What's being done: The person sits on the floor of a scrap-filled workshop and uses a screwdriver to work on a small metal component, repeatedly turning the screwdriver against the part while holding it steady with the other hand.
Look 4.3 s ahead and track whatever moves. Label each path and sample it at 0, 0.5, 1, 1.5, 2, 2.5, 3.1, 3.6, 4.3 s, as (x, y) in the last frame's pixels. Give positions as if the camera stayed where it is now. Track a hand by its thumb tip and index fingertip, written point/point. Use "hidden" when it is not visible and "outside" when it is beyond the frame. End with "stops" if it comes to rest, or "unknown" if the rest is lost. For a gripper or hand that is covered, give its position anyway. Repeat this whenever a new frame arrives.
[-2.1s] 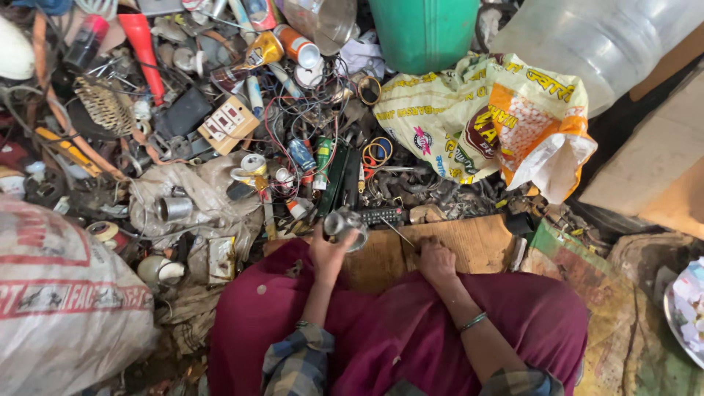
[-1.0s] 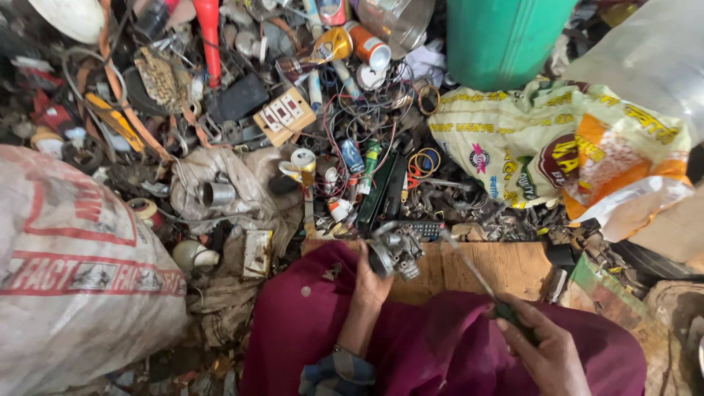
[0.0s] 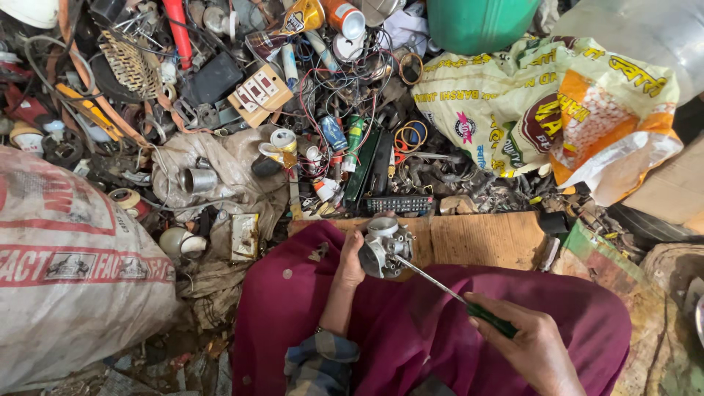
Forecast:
small metal carburetor: (385, 247) (389, 254) (393, 256) (393, 257) (389, 251) (383, 247) (389, 237) (389, 232) (394, 226)
green-handled screwdriver: (456, 296) (466, 305) (461, 311) (472, 306) (455, 299) (463, 295) (458, 279) (455, 280) (462, 272)
left hand: (355, 233)/(385, 217) (362, 239)/(393, 221) (389, 248)/(397, 228) (386, 245)/(397, 227) (376, 237)/(392, 218) (365, 236)/(381, 212) (385, 227)/(391, 208) (380, 222)/(388, 202) (390, 216)/(395, 200)
right hand: (475, 325)/(474, 296) (486, 335)/(485, 305) (481, 328)/(469, 325) (495, 333)/(488, 309) (488, 323)/(469, 306) (496, 300)/(477, 284) (480, 291)/(478, 273) (480, 297)/(471, 281) (479, 294)/(478, 271)

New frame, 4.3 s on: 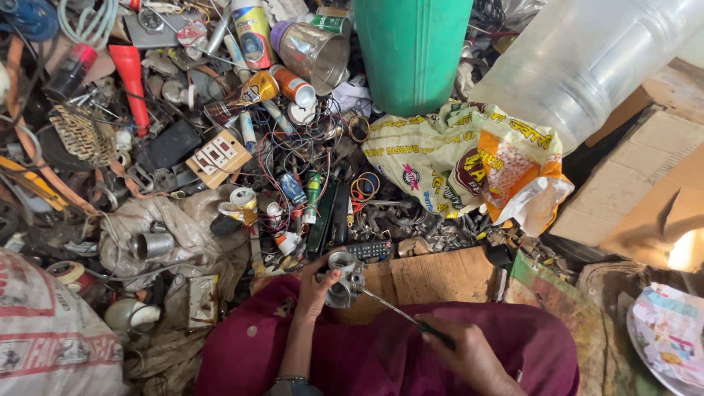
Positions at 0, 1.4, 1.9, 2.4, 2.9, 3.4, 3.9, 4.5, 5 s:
small metal carburetor: (344, 278) (354, 284) (357, 287) (353, 283) stops
green-handled screwdriver: (409, 318) (420, 311) (427, 314) (421, 311) (418, 314) (416, 310) (419, 314) (413, 326) (410, 319)
left hand: (339, 269)/(344, 253) (357, 279)/(353, 258) (361, 283)/(356, 261) (355, 275)/(350, 255) (353, 274)/(349, 254) (348, 273)/(347, 253) (348, 274)/(348, 253) (341, 270)/(351, 256) (342, 272)/(352, 260)
right hand: (426, 338)/(423, 316) (434, 328)/(449, 318) (444, 328)/(458, 320) (437, 322)/(451, 319) (434, 327)/(441, 319) (430, 325)/(439, 314) (440, 330)/(439, 323) (436, 338)/(421, 331) (435, 344)/(425, 322)

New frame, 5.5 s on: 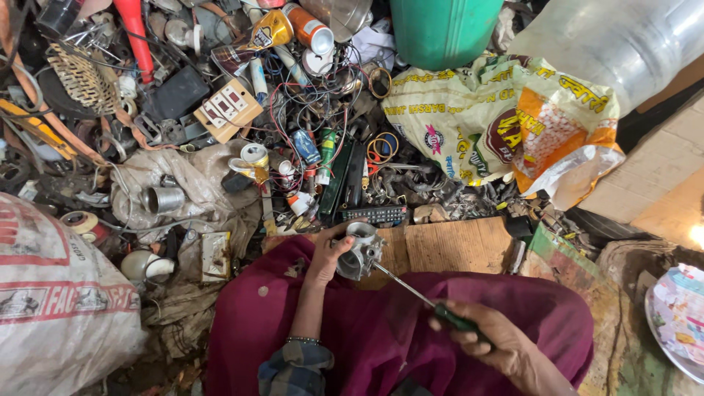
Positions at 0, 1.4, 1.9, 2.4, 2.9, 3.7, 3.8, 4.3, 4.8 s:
small metal carburetor: (360, 251) (360, 243) (359, 247) (353, 249) (360, 250) (357, 247) (357, 246) (348, 243) (362, 246)
green-handled screwdriver: (428, 303) (414, 281) (425, 292) (419, 291) (422, 294) (424, 300) (423, 298) (419, 290) (427, 291)
left hand: (352, 239)/(364, 222) (350, 221)/(357, 212) (345, 237)/(359, 220) (335, 235)/(355, 221) (349, 238)/(361, 220) (347, 235)/(360, 219) (346, 235)/(359, 219) (332, 236)/(348, 214) (354, 234)/(364, 219)
right hand: (455, 302)/(440, 306) (434, 299)/(426, 283) (463, 288)/(448, 289) (438, 311)/(435, 295) (442, 301)/(443, 310) (452, 306)/(432, 301) (443, 309)/(424, 301) (449, 294)/(434, 285) (445, 310)/(436, 291)

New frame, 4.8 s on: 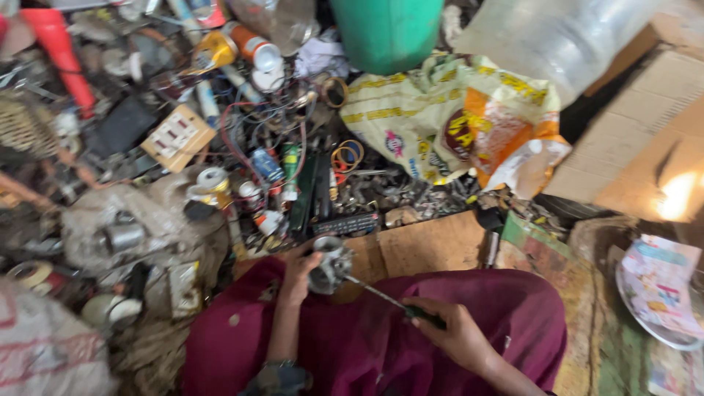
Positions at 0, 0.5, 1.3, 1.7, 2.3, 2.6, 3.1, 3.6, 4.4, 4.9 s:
green-handled screwdriver: (397, 303) (404, 310) (402, 314) (397, 300) (407, 291) (400, 289) (405, 303) (407, 307) (403, 299) (409, 310)
left hand: (318, 254)/(330, 236) (316, 260)/(329, 237) (324, 258)/(331, 235) (331, 256)/(333, 236) (338, 254)/(321, 230) (332, 255)/(323, 231) (305, 246)/(322, 240) (307, 252)/(333, 241) (339, 256)/(343, 243) (328, 255)/(339, 241)
right hand: (417, 321)/(407, 302) (438, 300)/(415, 302) (426, 317)/(406, 310) (415, 321)/(408, 296) (423, 314)/(426, 291) (415, 311)/(417, 288) (426, 325)/(421, 299) (432, 325)/(422, 307) (425, 319)/(418, 297) (441, 310)/(426, 315)

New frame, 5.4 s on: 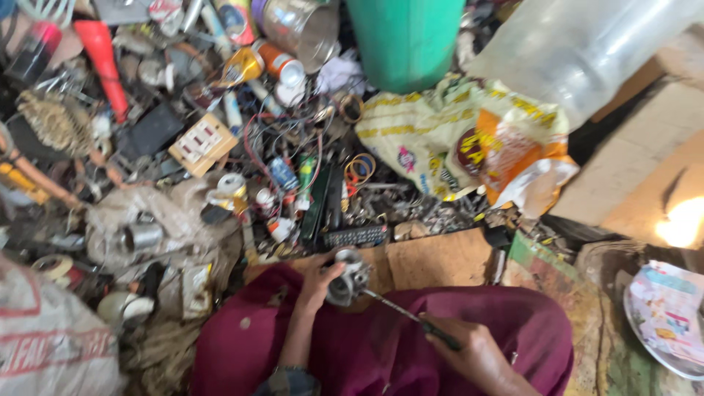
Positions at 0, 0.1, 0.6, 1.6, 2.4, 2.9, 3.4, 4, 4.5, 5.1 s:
left hand: (343, 265)/(350, 252) (337, 264)/(346, 250) (331, 258)/(343, 244) (328, 265)/(339, 250) (324, 265)/(336, 249) (324, 268)/(338, 248) (337, 265)/(345, 249) (344, 264)/(352, 249) (336, 265)/(346, 246) (342, 272)/(351, 253)
right hand: (430, 339)/(427, 317) (429, 341)/(427, 316) (423, 333)/(416, 315) (420, 338)/(416, 316) (427, 335)/(413, 315) (433, 326)/(416, 327) (426, 337)/(422, 315) (427, 340)/(422, 320) (445, 318)/(433, 322) (437, 327)/(451, 327)

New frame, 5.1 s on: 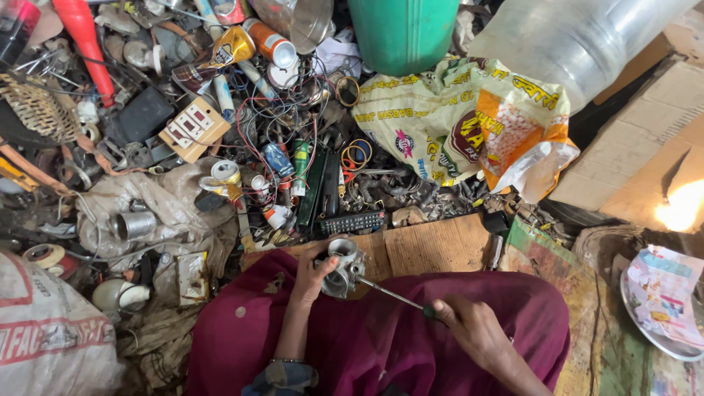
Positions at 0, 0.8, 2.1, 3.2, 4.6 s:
right hand: (432, 312)/(446, 312) (424, 313)/(445, 307) (429, 315)/(426, 294) (439, 305)/(425, 307) (456, 302)/(439, 298)

